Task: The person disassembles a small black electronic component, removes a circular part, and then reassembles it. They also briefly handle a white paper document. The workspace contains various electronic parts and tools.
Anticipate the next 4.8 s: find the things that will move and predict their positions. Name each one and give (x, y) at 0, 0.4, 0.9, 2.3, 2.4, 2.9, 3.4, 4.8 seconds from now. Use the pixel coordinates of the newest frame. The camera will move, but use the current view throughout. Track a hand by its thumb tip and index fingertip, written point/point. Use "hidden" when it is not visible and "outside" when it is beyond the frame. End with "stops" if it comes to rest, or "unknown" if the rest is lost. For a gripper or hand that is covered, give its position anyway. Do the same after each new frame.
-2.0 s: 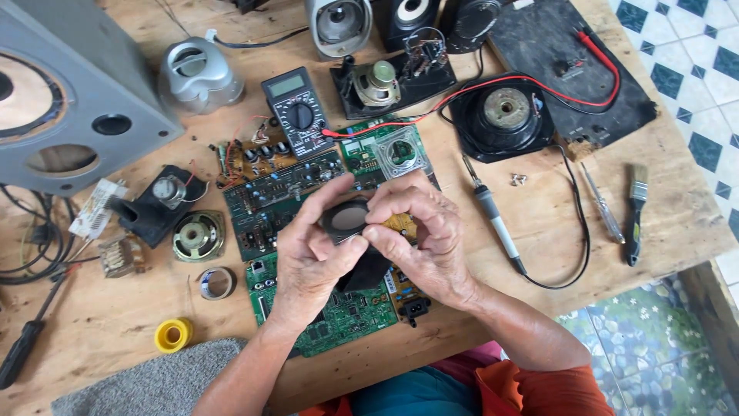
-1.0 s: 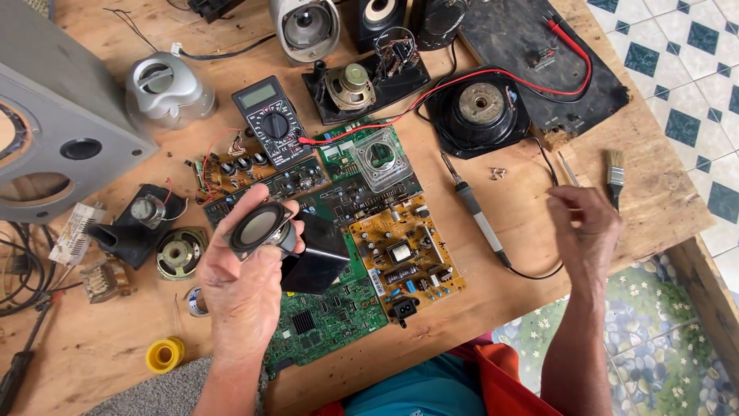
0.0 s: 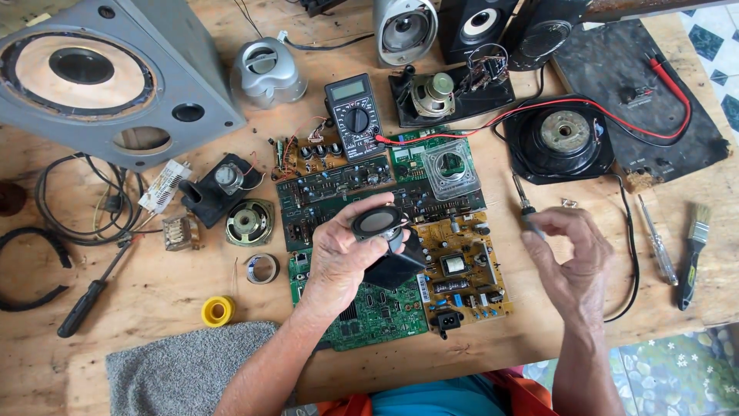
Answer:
small round speaker driver: (378, 222) (395, 233) (398, 232) (401, 235) (402, 235) (403, 236) (398, 238) (374, 225)
small black speaker housing: (395, 263) (403, 277) (408, 276) (419, 274) (419, 274) (419, 272) (414, 269) (393, 274)
left hand: (390, 247)/(385, 199) (411, 258)/(400, 207) (416, 257)/(405, 207) (419, 258)/(403, 205) (419, 256)/(403, 206) (421, 256)/(403, 210) (410, 255)/(398, 211) (388, 240)/(379, 199)
right hand: (523, 233)/(534, 217) (420, 249)/(427, 213) (416, 243)/(417, 215) (421, 248)/(416, 218) (421, 248)/(415, 217) (426, 248)/(420, 214) (412, 253)/(419, 216) (403, 227)/(405, 199)

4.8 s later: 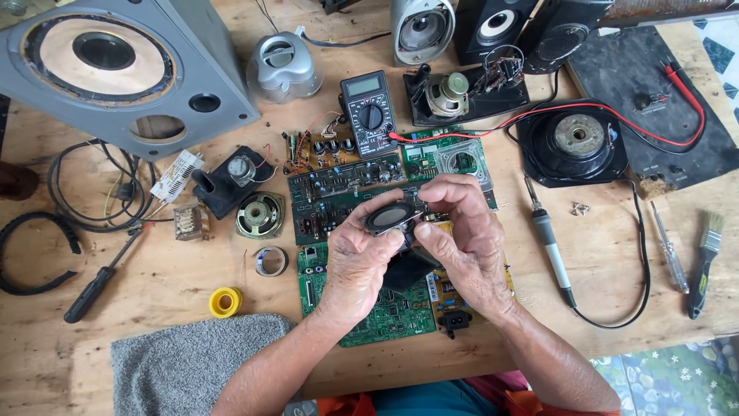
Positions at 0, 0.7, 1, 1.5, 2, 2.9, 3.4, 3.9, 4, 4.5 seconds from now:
small round speaker driver: (390, 218) (389, 215) (385, 211) (374, 197) (396, 212) (400, 214) (400, 220) (399, 216) stops
small black speaker housing: (408, 268) (408, 264) (405, 257) (407, 241) (420, 255) stops
left hand: (404, 234)/(394, 194) (409, 232)/(393, 193) (403, 234)/(388, 185) (369, 202)/(376, 180) (386, 214)/(392, 189) (414, 230)/(400, 192) (418, 232)/(401, 203) (410, 233)/(399, 196) stops
right hand: (421, 220)/(423, 192) (407, 222)/(414, 189) (423, 223)/(424, 190) (590, 204)/(592, 198) (556, 218)/(570, 205) (414, 225)/(405, 192) (425, 238)/(409, 204) (418, 230)/(410, 203) stops

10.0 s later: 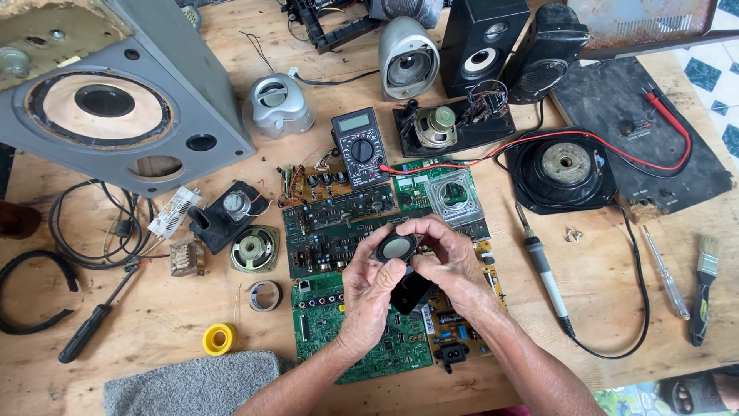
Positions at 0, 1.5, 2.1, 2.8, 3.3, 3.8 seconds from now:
small round speaker driver: (396, 248) (394, 250) (395, 252) (406, 254) (406, 270) (448, 237)
small black speaker housing: (411, 291) (414, 292) (409, 292) (409, 298) (406, 308) (415, 274)
left hand: (397, 265)/(392, 228) (392, 268)/(389, 230) (395, 269)/(391, 231) (401, 282)/(399, 234) (371, 300)/(384, 232) outside
right hand: (416, 262)/(399, 235) (409, 263)/(399, 230) (409, 263)/(396, 231) (430, 267)/(418, 222) (415, 274)/(405, 233) (450, 249)/(434, 212)

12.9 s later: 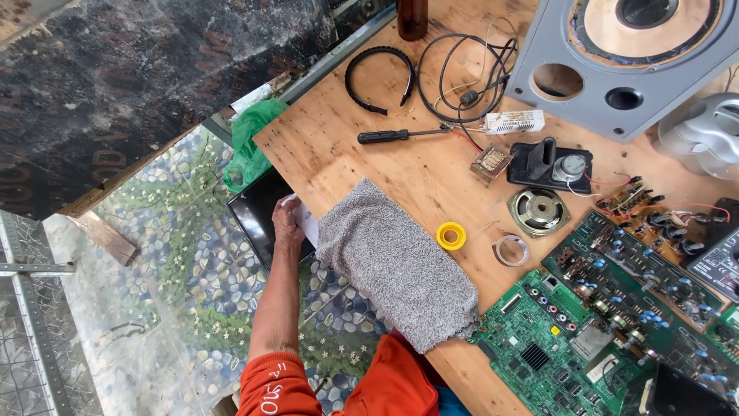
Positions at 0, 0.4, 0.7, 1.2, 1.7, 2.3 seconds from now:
small black speaker housing: hidden (681, 415) outside outside outside outside
white paper document: (304, 218) (303, 223) (297, 214) (330, 222) (417, 244) hidden
left hand: (298, 199)/(294, 195) (294, 195)/(292, 192) (284, 195)/(292, 185) (392, 188)/(381, 173) outside outside

